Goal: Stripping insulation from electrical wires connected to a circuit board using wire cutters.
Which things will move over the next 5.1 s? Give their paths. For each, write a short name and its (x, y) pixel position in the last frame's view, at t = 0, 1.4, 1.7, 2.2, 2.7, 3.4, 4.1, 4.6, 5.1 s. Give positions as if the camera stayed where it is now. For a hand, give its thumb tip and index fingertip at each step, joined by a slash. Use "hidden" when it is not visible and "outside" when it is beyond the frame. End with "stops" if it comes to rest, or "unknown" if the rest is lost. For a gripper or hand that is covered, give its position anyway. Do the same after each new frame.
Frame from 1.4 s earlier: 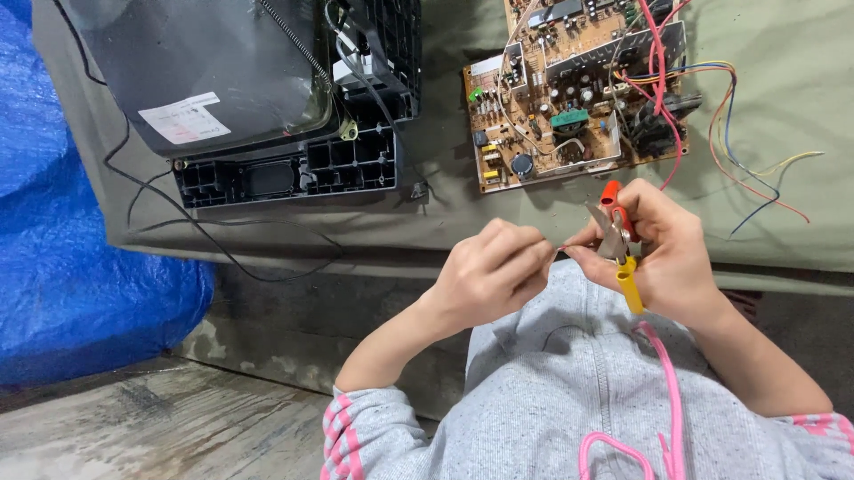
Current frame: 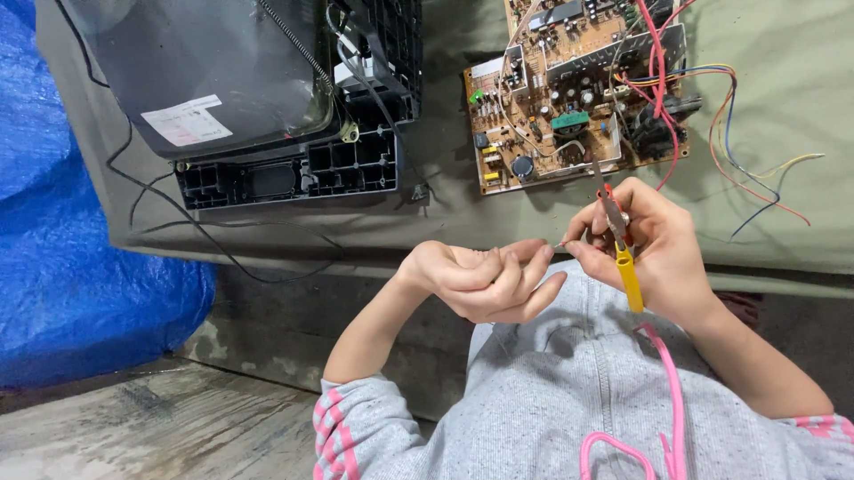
scissors with red and yellow handles: (619, 240) (638, 239) (719, 223) (817, 191) (790, 205) (788, 151) (748, 172) outside (765, 225)
thin red wire: (669, 173) (677, 171) (620, 184) (606, 182) (613, 172) (634, 163) (650, 153) (634, 158) (634, 158)
thin blue wire: (729, 149) (729, 149) (729, 149) (729, 149) (714, 127) (696, 129) (689, 128) (628, 144) (628, 144)
thin orange wire: (717, 161) (717, 161) (717, 161) (717, 161) (717, 161) (717, 161) (717, 161) (717, 161) (697, 134)
left hand: (535, 244)/(552, 273) (568, 251)/(572, 241) (482, 198)/(493, 203) (465, 212)/(472, 222) (483, 155)/(486, 164) (582, 133)/(597, 122) (538, 160)/(548, 172) (487, 174)/(497, 184) (620, 237)/(600, 227)
right hand: (568, 247)/(609, 231) (579, 243)/(616, 227) (651, 216)/(694, 216) (751, 190)/(790, 183) (720, 202)/(725, 211) (712, 174)/(726, 158) (662, 188)/(674, 195) (814, 175)/(829, 180) (695, 234)/(747, 227)

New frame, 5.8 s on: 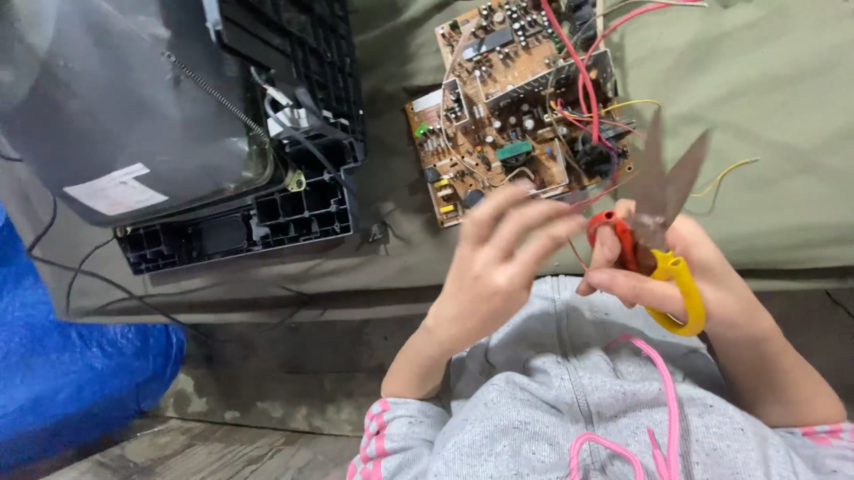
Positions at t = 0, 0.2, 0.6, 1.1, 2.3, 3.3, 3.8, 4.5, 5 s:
scissors with red and yellow handles: (650, 233) (652, 216) (632, 240) (604, 210) (565, 238) (645, 282) (567, 315) (574, 312) (573, 309)
thin red wire: (599, 196) (599, 196) (568, 214) (563, 210) (551, 218) (560, 219) (565, 213) (576, 209) (582, 211)
thin blue wire: (612, 163) (598, 177) (579, 196) hidden (544, 214) (560, 209) (563, 205) (575, 204) (574, 205)
thin orange wire: (574, 244) (554, 226) (550, 227) (562, 208) (536, 219) (531, 232) (545, 216) (574, 211) (585, 215)
left hand: (557, 238)/(577, 219) (583, 295)/(574, 253) (496, 214)/(509, 228) (564, 252)/(567, 253) (536, 251)/(536, 272) (509, 230)/(523, 224) (552, 266)/(555, 258) (559, 278)/(560, 271) (561, 291)/(553, 273)
right hand: (591, 277)/(613, 268) (586, 265)/(603, 257) (580, 249)/(624, 232) (562, 263)/(620, 202) (545, 257)/(565, 200) (647, 280)/(615, 272) (557, 332)/(581, 236) (561, 328)/(567, 249) (559, 323)/(559, 247)

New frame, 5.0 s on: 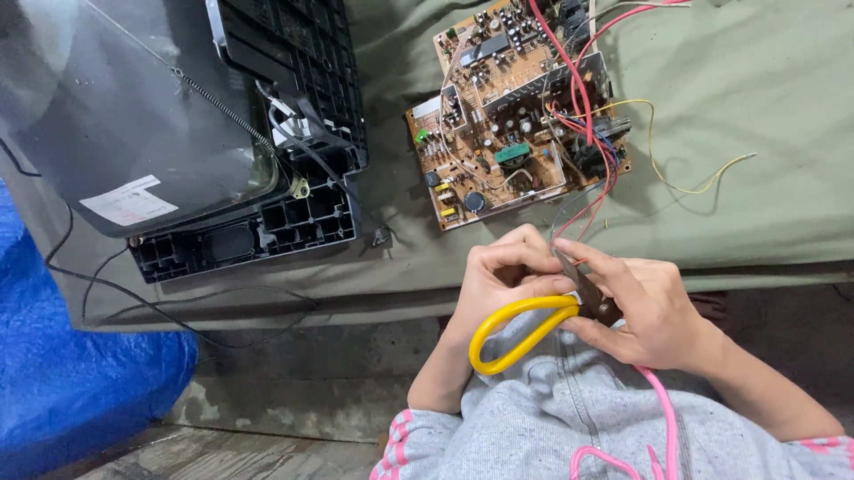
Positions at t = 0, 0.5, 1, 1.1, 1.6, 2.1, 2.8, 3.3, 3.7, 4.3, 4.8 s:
left hand: (569, 289)/(560, 270) (572, 298)/(552, 296) (574, 299)/(549, 301) (578, 299)/(550, 302) (576, 305)/(560, 293) (573, 307)/(555, 296) (568, 277)/(563, 268) (568, 285)/(568, 263) (569, 292)/(567, 264) (569, 296)/(563, 283) (567, 302)/(560, 287)
right hand: (567, 321)/(567, 243) (567, 335)/(563, 263) (567, 337)/(564, 269) (568, 339)/(564, 268) (568, 334)/(565, 275) (566, 333)/(563, 278) (568, 328)/(561, 248) (567, 327)/(564, 244) (567, 327)/(563, 242) (563, 330)/(553, 261) (562, 327)/(556, 267)

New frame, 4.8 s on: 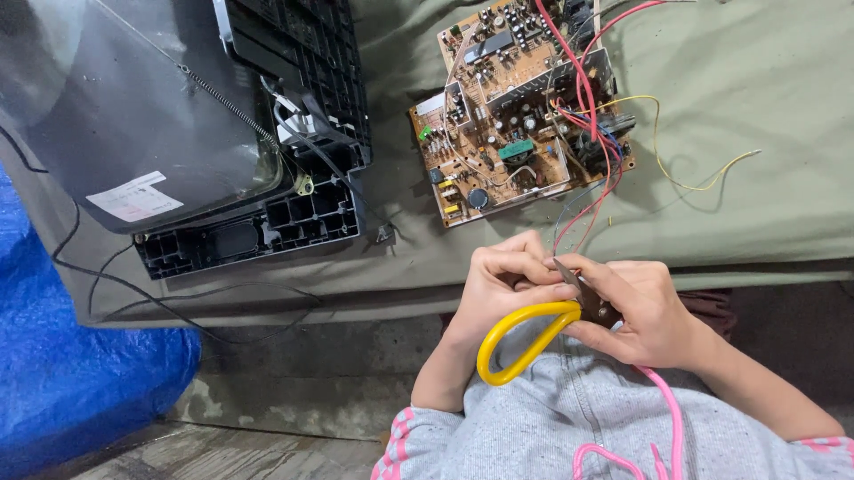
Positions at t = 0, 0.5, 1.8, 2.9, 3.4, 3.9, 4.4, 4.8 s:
scissors with red and yellow handles: (582, 309) (581, 308) (590, 300) (578, 307) (580, 307) (581, 307) (591, 294) (589, 303)
left hand: (571, 297)/(564, 282) (568, 295)/(561, 280) (565, 261)/(572, 247) (566, 290)/(562, 275) (569, 289)/(561, 278) (570, 290)/(558, 280) (569, 274)/(562, 266) (566, 264)/(569, 248)
right hand: (565, 322)/(560, 262) (565, 321)/(563, 260) (575, 323)/(569, 238) (561, 320)/(559, 252) (565, 318)/(563, 258) (562, 320)/(559, 257) (572, 317)/(574, 240) (571, 329)/(574, 235)

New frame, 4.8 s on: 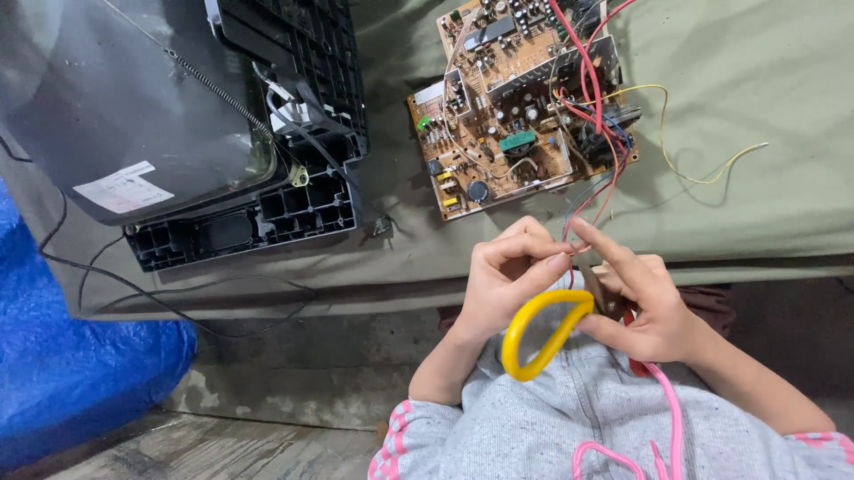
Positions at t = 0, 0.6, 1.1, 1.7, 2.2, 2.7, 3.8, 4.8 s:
scissors with red and yellow handles: (592, 301) (582, 308) (580, 308) (582, 302) (585, 302) (582, 305) (606, 287) (581, 309)
left hand: (570, 261)/(573, 245) (571, 281)/(566, 268) (569, 284)/(561, 273) (569, 280)/(564, 268) (573, 276)/(567, 257) (568, 278)/(561, 270) (549, 257)/(556, 247) (564, 276)/(556, 258)
right hand: (574, 328)/(578, 231) (563, 323)/(563, 240) (564, 323)/(564, 250) (566, 316)/(565, 248) (568, 321)/(567, 237) (568, 320)/(565, 248) (589, 305)/(582, 223) (567, 326)/(562, 248)

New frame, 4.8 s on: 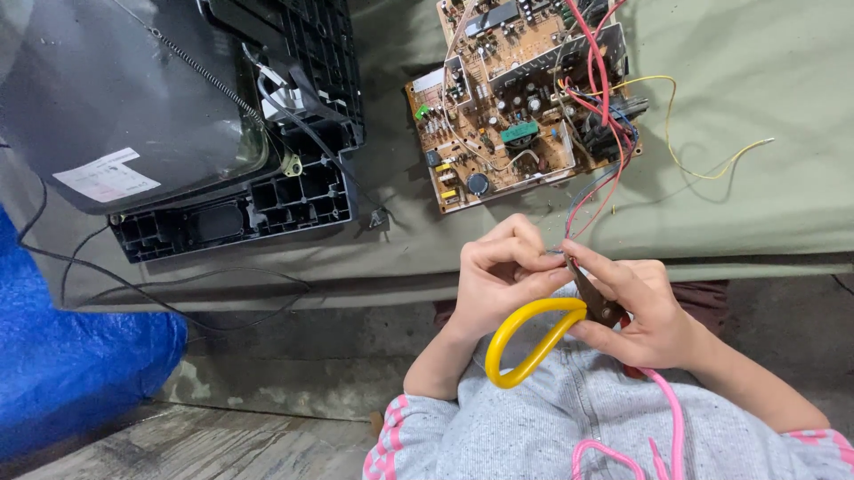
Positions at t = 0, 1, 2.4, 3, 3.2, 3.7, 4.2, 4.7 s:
scissors with red and yellow handles: (587, 308) (581, 314) (591, 319) (611, 310) (595, 318) (588, 310) stops
thin orange wire: (607, 200) (600, 201) (567, 208) (593, 203) (595, 201) (584, 204) stops
left hand: (570, 275)/(562, 257) (564, 281)/(548, 279) (561, 270)/(553, 263) (553, 265)/(552, 256) (546, 264)/(553, 260) (551, 262)/(542, 266) (560, 264)/(554, 266) (565, 280)/(560, 268)
right hand: (572, 326)/(568, 246) (565, 325)/(559, 256) (578, 342)/(578, 252) (608, 331)/(597, 245) (581, 337)/(579, 243) (573, 335)/(573, 250) (569, 331)/(572, 245) (575, 330)/(582, 256)

